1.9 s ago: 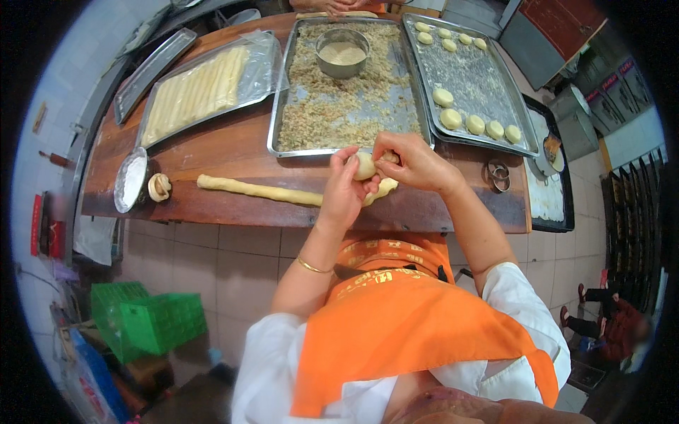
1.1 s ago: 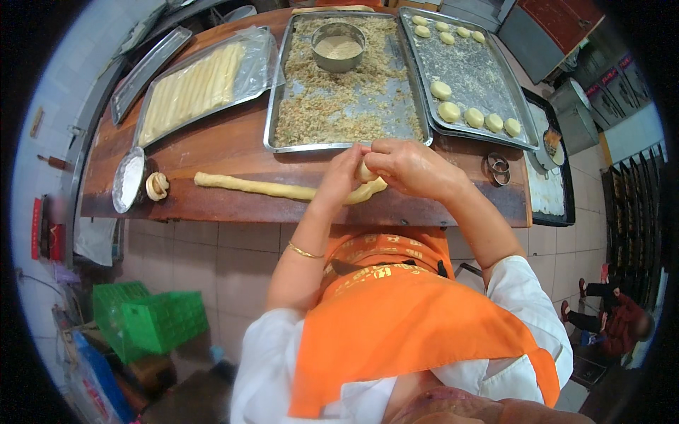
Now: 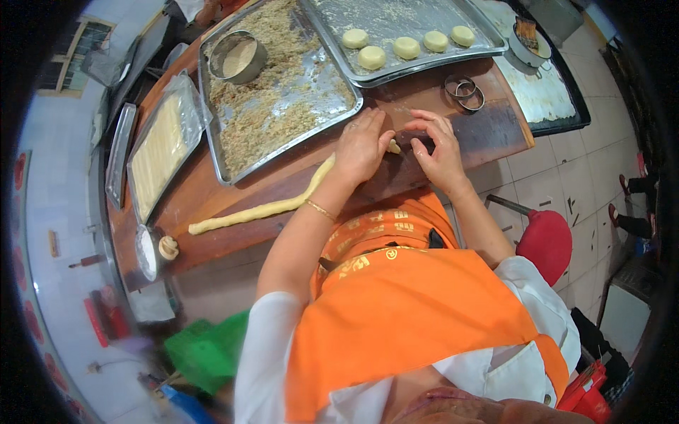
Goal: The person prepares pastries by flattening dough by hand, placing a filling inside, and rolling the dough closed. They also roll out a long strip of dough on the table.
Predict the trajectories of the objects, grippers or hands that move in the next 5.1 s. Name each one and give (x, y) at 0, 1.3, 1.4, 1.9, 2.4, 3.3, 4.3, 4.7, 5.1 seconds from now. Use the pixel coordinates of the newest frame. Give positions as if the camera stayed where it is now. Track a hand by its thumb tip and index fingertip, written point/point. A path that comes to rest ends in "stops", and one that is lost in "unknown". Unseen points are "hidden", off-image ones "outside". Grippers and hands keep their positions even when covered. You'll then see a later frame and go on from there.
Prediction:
round filled dough bun: hidden (360, 147) (361, 141) (384, 28) stops
dough piece for a filled bun: hidden hidden hidden hidden hidden hidden (327, 166) (355, 183) (355, 183)
small dough scrap: (394, 147) (394, 147) (394, 147) (394, 147) (394, 147) (394, 147) (394, 147) (394, 147) (358, 164)
left hand: (387, 133)/(379, 111) (331, 130)/(359, 126) (328, 125)/(360, 120) (293, 168)/(313, 159) (293, 178)/(307, 169) (330, 189)/(320, 178) (325, 171)/(317, 148) (349, 173)/(350, 164) (347, 175)/(345, 168)
right hand: (417, 141)/(413, 127) (368, 165)/(352, 128) (366, 154)/(352, 119) (385, 42)/(383, 24) (392, 15)/(393, 3) (329, 179)/(325, 160) (338, 167)/(331, 164) (365, 172)/(358, 163) (367, 167)/(362, 157)

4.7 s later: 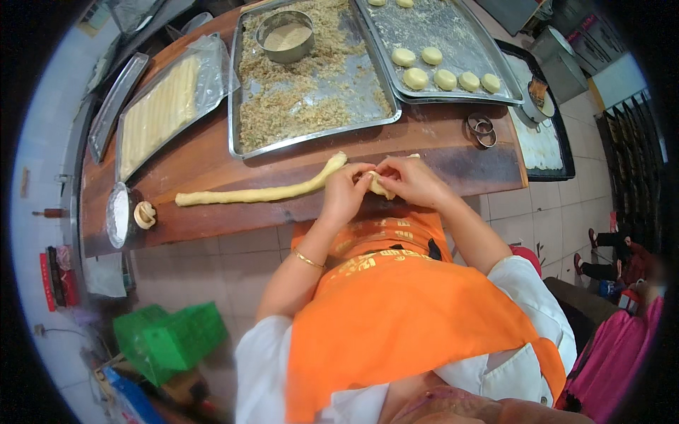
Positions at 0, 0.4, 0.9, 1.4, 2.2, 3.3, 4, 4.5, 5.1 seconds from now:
dough piece for a filled bun: (379, 185) (378, 186) (382, 190) (382, 197) (381, 197) (295, 197) (283, 197) (284, 173) (286, 161)
small dough scrap: (414, 157) (386, 168) hidden hidden hidden hidden hidden hidden hidden
left hand: (369, 176)/(370, 168) (364, 178)/(364, 171) (391, 154)/(393, 137) (409, 173)/(409, 143) (373, 194)/(375, 185) (299, 197)/(307, 186) (285, 194)/(294, 178) (285, 170)/(297, 154) (283, 157)/(296, 142)
right hand: (384, 178)/(378, 169) (389, 173)/(388, 163) (400, 150)/(395, 135) (419, 146)/(415, 135) (368, 116)/(367, 108) (316, 126)/(302, 129) (273, 134)/(275, 122) (292, 76)/(296, 87) (297, 78)/(307, 92)

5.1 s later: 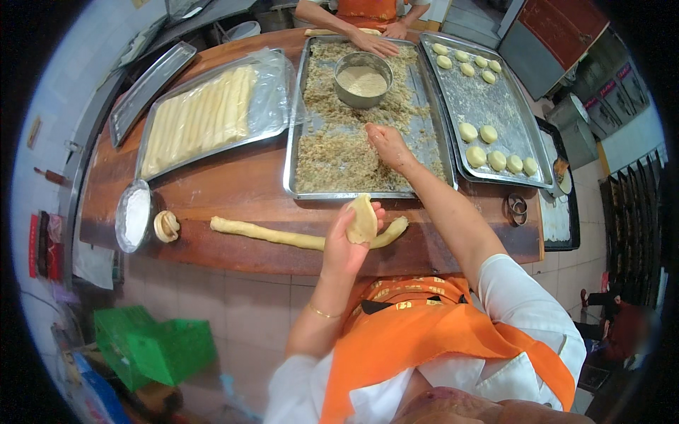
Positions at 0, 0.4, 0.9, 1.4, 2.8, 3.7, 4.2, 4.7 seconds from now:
dough piece for a filled bun: (362, 219) (357, 207) (362, 167) (361, 148) (375, 127) (381, 154) (382, 163) (387, 180)
clump of crumbly filling: hidden (383, 133) (382, 128) (372, 157) (377, 129) (381, 155) hidden hidden
left hand: (350, 210)/(362, 198) (353, 197)/(358, 188) (350, 160)/(356, 155) (356, 144)/(363, 142) (354, 117)/(374, 117) (358, 136)/(370, 135) (354, 141)/(369, 143) (368, 158)/(380, 161)
right hand: (365, 127)/(368, 143) (389, 111)/(372, 118) (379, 124)/(374, 124) (373, 157)/(369, 142) (391, 123)/(394, 104) (397, 140)/(388, 121) (379, 167)/(376, 134) (383, 192)/(371, 152)

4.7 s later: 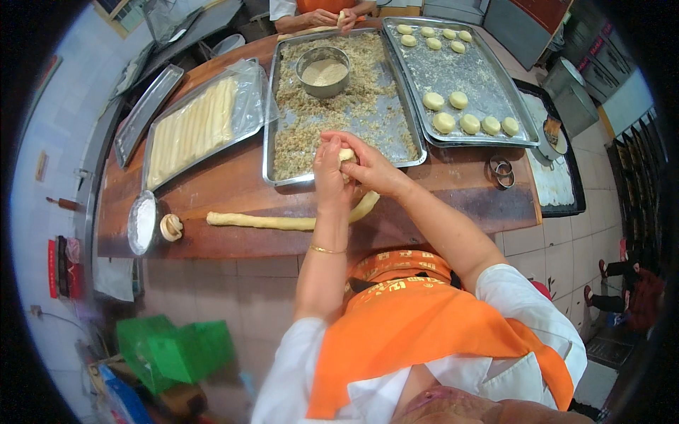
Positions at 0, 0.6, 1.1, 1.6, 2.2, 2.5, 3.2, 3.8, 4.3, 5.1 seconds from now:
dough piece for a filled bun: (346, 157) (348, 169) (361, 165) (371, 166) (388, 183) (388, 179) (387, 187) (385, 181) (388, 183) (389, 186)
left hand: (325, 140)/(339, 141) (325, 151)/(346, 144) (336, 163)/(357, 150) (340, 169)/(368, 159) (365, 170)/(383, 170) (357, 163)/(385, 163) (366, 173)/(389, 164) (381, 174)/(386, 165) (375, 178)/(389, 172) (374, 176)/(389, 171)
right hand: (342, 168)/(324, 133) (357, 185)/(336, 140) (347, 171)/(341, 137) (359, 173)/(346, 138) (366, 200)/(348, 175) (374, 163)/(358, 173) (389, 160)/(350, 169) (391, 152)/(353, 168) (400, 147)/(356, 165) (401, 140)/(357, 159)

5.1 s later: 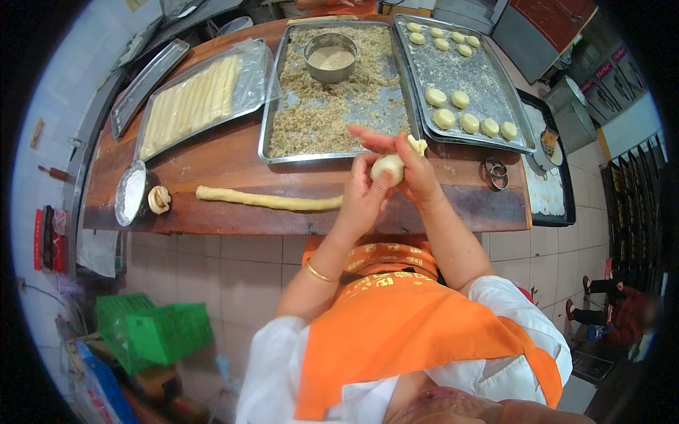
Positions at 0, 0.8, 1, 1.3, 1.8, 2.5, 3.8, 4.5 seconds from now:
dough piece for a filled bun: (387, 170) (381, 172) (375, 168) (379, 170) (375, 169) (364, 169) (380, 183) (397, 204)
small dough scrap: hidden hidden hidden hidden hidden (392, 155) hidden (425, 200)
left hand: (373, 157)/(388, 156) (363, 157)/(372, 144) (351, 156)/(375, 153) (373, 163)/(379, 159) (376, 167)/(382, 164) (350, 164)/(367, 160) (377, 164)/(389, 170) (405, 213)/(404, 190)
right hand: (403, 126)/(357, 140) (381, 142)/(348, 163) (386, 136)/(349, 149) (390, 139)/(350, 147) (383, 136)/(357, 160) (381, 166)/(382, 163) (397, 188)/(394, 184) (427, 202)/(421, 190)

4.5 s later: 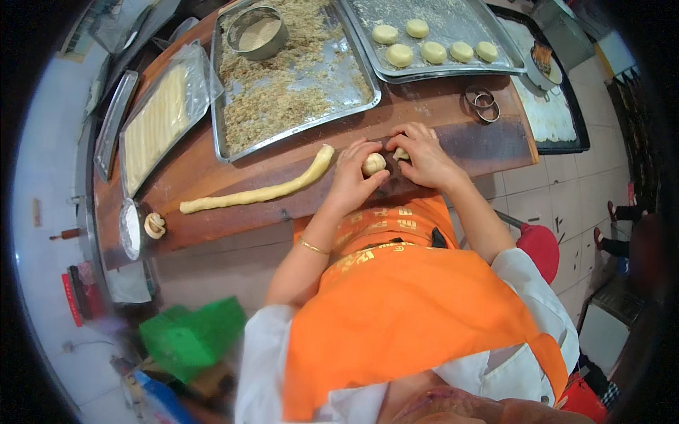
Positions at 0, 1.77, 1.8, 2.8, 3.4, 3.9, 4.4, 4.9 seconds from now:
dough piece for a filled bun: (373, 164) (371, 158) (373, 155) (445, 31) stops
left hand: (382, 173)/(376, 148) (347, 137)/(373, 134) (346, 136)/(373, 132) (356, 160)/(357, 154) (337, 228)/(343, 222) (308, 229)/(320, 230) (300, 208)/(307, 204) (308, 278)/(303, 269)
right hand: (404, 157)/(394, 145) (380, 174)/(373, 135) (379, 173)/(372, 133) (451, 24)/(455, 8) (425, 186)/(420, 182) (388, 190)/(382, 184) (381, 195)/(379, 190) (337, 225)/(322, 214)

